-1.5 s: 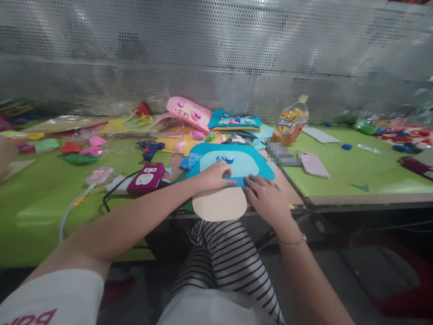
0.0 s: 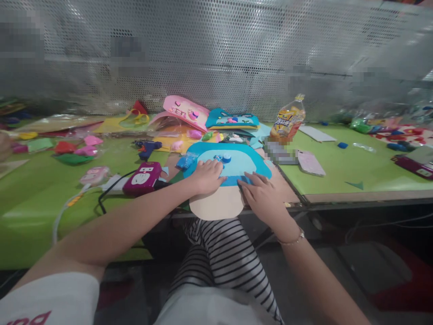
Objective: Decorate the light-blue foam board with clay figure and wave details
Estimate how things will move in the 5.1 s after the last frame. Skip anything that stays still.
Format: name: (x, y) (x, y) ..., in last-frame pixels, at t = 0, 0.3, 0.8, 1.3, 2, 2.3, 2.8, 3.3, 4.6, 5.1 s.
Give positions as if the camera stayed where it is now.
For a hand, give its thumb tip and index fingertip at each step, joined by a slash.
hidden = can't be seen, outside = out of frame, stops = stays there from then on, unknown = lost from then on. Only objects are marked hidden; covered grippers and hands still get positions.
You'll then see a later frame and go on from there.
left hand: (226, 178)/(219, 175) (225, 177)/(220, 176) (225, 178)/(219, 176) (226, 178)/(219, 176) (208, 167)/(214, 169) (207, 169)/(204, 173) (212, 170)/(210, 173) (215, 183)/(226, 184) (216, 185)/(223, 188) (217, 182)/(216, 188)
right hand: (244, 188)/(237, 183) (247, 187)/(241, 183) (253, 183)/(247, 178) (248, 187)/(244, 180) (260, 185)/(252, 181) (254, 188)/(246, 181) (253, 187)/(251, 175) (251, 188)/(248, 179) stops

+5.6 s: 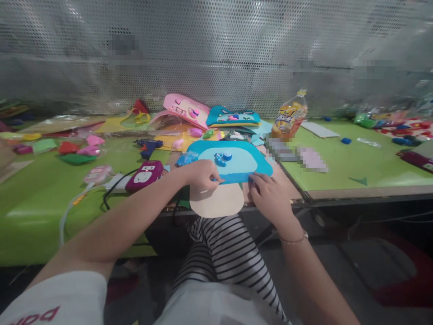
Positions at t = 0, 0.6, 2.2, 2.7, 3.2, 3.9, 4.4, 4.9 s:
small plastic bag of blue clay: (186, 159) (186, 159) hidden (202, 155) (207, 159) (210, 158) stops
right hand: (253, 185)/(248, 176) (252, 185)/(248, 177) (252, 186)/(250, 172) (254, 174)/(253, 163) (212, 148)/(218, 160) (216, 155)/(224, 159) (216, 153)/(225, 157) (218, 149)/(218, 151)

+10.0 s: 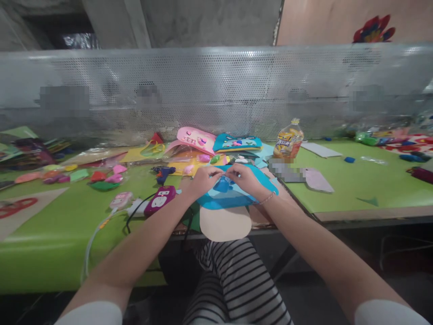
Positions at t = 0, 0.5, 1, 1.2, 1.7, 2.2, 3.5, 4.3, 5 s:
small plastic bag of blue clay: (223, 183) (223, 184) (221, 179) (221, 180) (223, 182) (224, 183) (232, 162) stops
small plastic bag of white clay: hidden hidden hidden hidden hidden hidden hidden (235, 148) (218, 168)
left hand: (223, 174)/(225, 175) (223, 173)/(223, 177) (219, 169)/(220, 170) (219, 168)/(220, 169) (223, 171)/(224, 172) (222, 172)/(222, 175) (209, 165)/(214, 163) (217, 165)/(218, 167) (224, 172)/(219, 167)

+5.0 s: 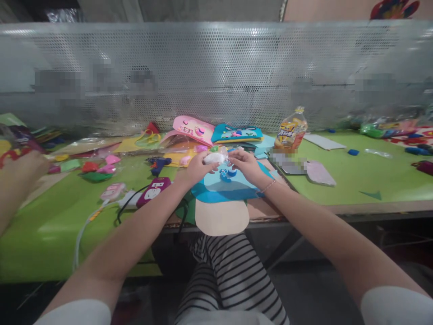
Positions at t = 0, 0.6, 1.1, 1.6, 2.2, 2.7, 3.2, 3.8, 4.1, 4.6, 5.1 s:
small plastic bag of white clay: (215, 159) (216, 161) (217, 166) (219, 167) (219, 165) (217, 166) (213, 163) (207, 161) (205, 163) (207, 166) (210, 170)
left hand: (222, 164)/(217, 158) (223, 167)/(218, 160) (226, 172)/(223, 167) (226, 172)/(223, 167) (226, 171)/(223, 166) (224, 171)/(220, 169) (221, 166)/(217, 164) (212, 166)/(208, 158) (205, 172)/(205, 162) (203, 176)/(211, 167) (213, 174)/(213, 174)
right hand: (229, 159)/(228, 156) (228, 162)/(227, 160) (229, 167)/(228, 168) (227, 168)/(228, 169) (227, 170)/(226, 169) (229, 170)/(228, 168) (236, 157)/(235, 159) (232, 159)/(229, 157) (236, 164)/(237, 165) (254, 171)/(251, 174) (245, 162)/(243, 163)

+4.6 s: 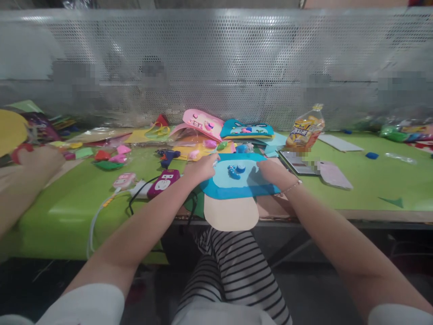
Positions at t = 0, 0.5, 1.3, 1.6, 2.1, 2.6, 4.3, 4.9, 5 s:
left hand: (211, 170)/(219, 162) (222, 169)/(221, 170) (226, 177)/(227, 176) (227, 177)/(228, 175) (227, 175)/(234, 167) (227, 175)/(235, 168) (224, 189)/(218, 181) (226, 195)/(219, 183) (227, 196)/(219, 184)
right hand: (264, 169)/(260, 171) (255, 159)/(252, 159) (241, 173)/(241, 172) (244, 173)/(243, 171) (244, 174)/(242, 173) (245, 173)/(242, 173) (225, 190)/(220, 192) (245, 190)/(230, 183) (241, 196)/(227, 184)

